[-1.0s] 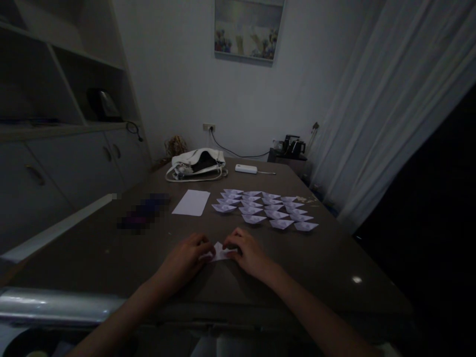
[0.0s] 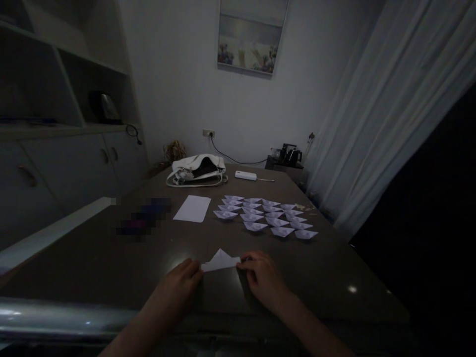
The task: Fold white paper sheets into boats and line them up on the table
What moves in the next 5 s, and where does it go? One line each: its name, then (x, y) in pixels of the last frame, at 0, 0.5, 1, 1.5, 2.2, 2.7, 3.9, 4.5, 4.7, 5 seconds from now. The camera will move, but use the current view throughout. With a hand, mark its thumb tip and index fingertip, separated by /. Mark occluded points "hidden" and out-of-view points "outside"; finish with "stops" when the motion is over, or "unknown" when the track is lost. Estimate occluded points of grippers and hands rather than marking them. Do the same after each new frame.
folded white paper: (221, 261) (223, 260) (229, 259) (236, 216) (239, 218) (243, 222) (243, 220) (241, 216) (239, 212) (242, 215)
left hand: (192, 281)/(202, 283) (209, 274)/(218, 264) (220, 264)/(221, 265) (237, 213)/(234, 221) (239, 217)/(235, 216) (238, 230)/(242, 213) (244, 223)/(242, 217) (243, 220)/(239, 221) (242, 219)/(237, 221) (243, 222)/(239, 218)
right hand: (250, 270)/(235, 268) (252, 269)/(238, 267) (245, 269)/(242, 274) (238, 215)/(237, 212) (241, 213)/(238, 212) (242, 220)/(248, 212) (252, 213)/(248, 229) (249, 212)/(245, 228) (242, 217)/(241, 212) (243, 214)/(243, 218)

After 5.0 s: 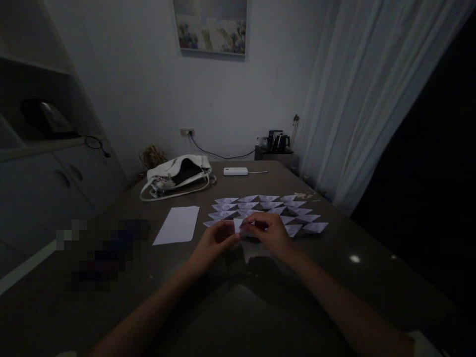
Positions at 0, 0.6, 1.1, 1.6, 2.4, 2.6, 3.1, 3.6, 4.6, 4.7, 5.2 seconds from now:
folded white paper: (239, 226) (238, 236) (237, 237) (238, 239) (236, 240) (238, 237) (239, 235) (237, 237) (234, 229) (235, 230) (230, 242)
left hand: (241, 236)/(236, 229) (237, 235)/(239, 228) (237, 235)/(237, 233) (236, 236)/(235, 240) (234, 241)/(234, 244) (235, 243)/(236, 245) (232, 232)/(235, 235) (231, 233)/(235, 238) (226, 224)/(228, 232) (229, 226)/(228, 236) (235, 229)/(231, 243)
right hand: (239, 225)/(241, 229) (236, 229)/(238, 236) (236, 231)/(244, 241) (238, 233)/(246, 241) (237, 235)/(230, 235) (240, 240)/(230, 236) (237, 234)/(238, 230) (244, 219)/(236, 228) (245, 222)/(241, 224) (242, 223)/(240, 229) (232, 240)/(233, 229)

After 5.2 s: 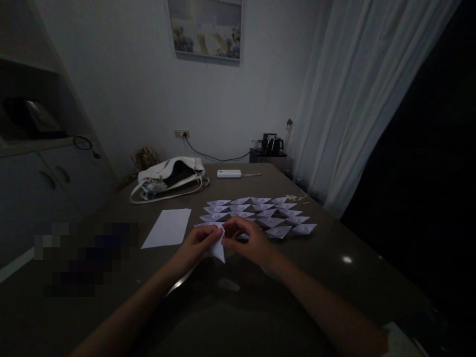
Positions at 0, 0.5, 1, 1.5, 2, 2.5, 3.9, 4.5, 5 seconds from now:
folded white paper: (219, 244) (220, 245) (222, 245) (222, 249) (221, 250) (222, 247) (229, 241) (226, 232) (225, 236)
left hand: (224, 230)/(221, 245) (227, 232)/(221, 239) (226, 235)/(218, 240) (225, 240)/(217, 243) (222, 242)/(215, 243) (223, 236)/(217, 240) (222, 229)/(221, 237) (219, 224)/(216, 238) (225, 234)/(222, 240)
right hand: (221, 242)/(223, 231) (226, 237)/(226, 237) (227, 238)/(226, 240) (225, 243)/(223, 244) (224, 244)/(221, 246) (225, 240)/(223, 242) (226, 229)/(229, 236) (232, 222)/(230, 225) (225, 228)/(222, 232)

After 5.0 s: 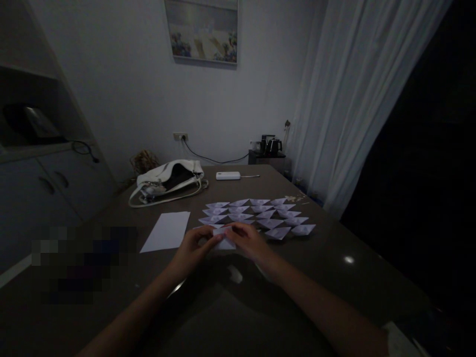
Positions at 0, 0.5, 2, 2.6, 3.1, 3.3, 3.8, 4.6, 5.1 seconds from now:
folded white paper: (224, 239) (224, 237) (219, 248) (222, 246) (221, 241) (222, 241) (223, 244) (219, 240) (222, 239)
left hand: (223, 237)/(221, 243) (221, 232)/(218, 224) (217, 239)/(218, 240) (220, 237)/(219, 240) (218, 233)/(214, 236) stops
right hand: (223, 231)/(221, 235) (223, 234)/(222, 234) (224, 243)/(226, 244) (226, 237)/(224, 228) (226, 233)/(227, 235) (227, 234)/(230, 236) (231, 232)/(231, 238) (219, 242)/(223, 258) (214, 249)/(216, 262)

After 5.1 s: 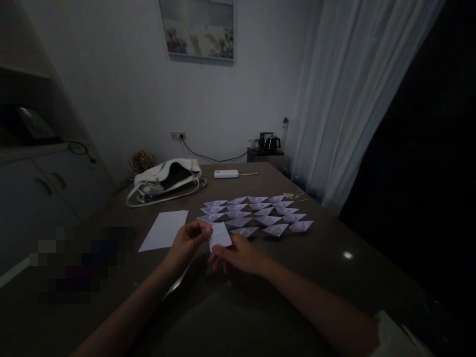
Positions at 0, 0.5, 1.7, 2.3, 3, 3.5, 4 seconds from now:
folded white paper: (219, 236) (223, 228) (219, 254) (220, 238) (222, 232) stops
left hand: (216, 228)/(210, 234) (224, 238)/(215, 236) (221, 235)/(219, 250) (218, 229)/(213, 249) (216, 229)/(209, 250) (220, 232)/(214, 251) (221, 232)/(213, 253)
right hand: (211, 246)/(213, 259) (225, 230)/(227, 245) (211, 260)/(218, 266) (214, 240)/(223, 257) (217, 233)/(222, 251) (215, 240)/(220, 254) (225, 226)/(229, 248)

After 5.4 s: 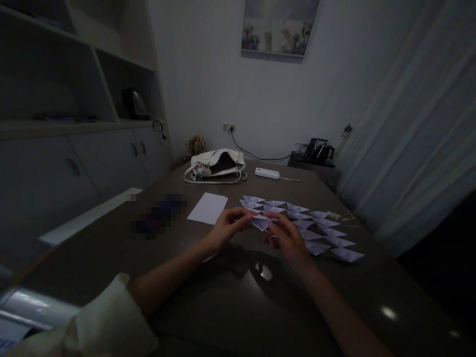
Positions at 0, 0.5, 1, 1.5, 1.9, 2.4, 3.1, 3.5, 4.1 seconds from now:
folded white paper: (261, 222) (261, 221) (261, 228) (261, 224) (258, 232) (258, 232) (258, 234) stops
left hand: (254, 216)/(258, 217) (255, 218)/(257, 217) (258, 221)/(252, 226) (258, 222)/(257, 225) (259, 227)/(262, 213) (258, 227)/(258, 217) (262, 229)/(257, 222) stops
right hand: (268, 224)/(264, 217) (267, 223)/(266, 222) (268, 222)/(269, 229) (265, 225)/(261, 225) (261, 228)/(263, 235) (261, 227)/(263, 231) stops

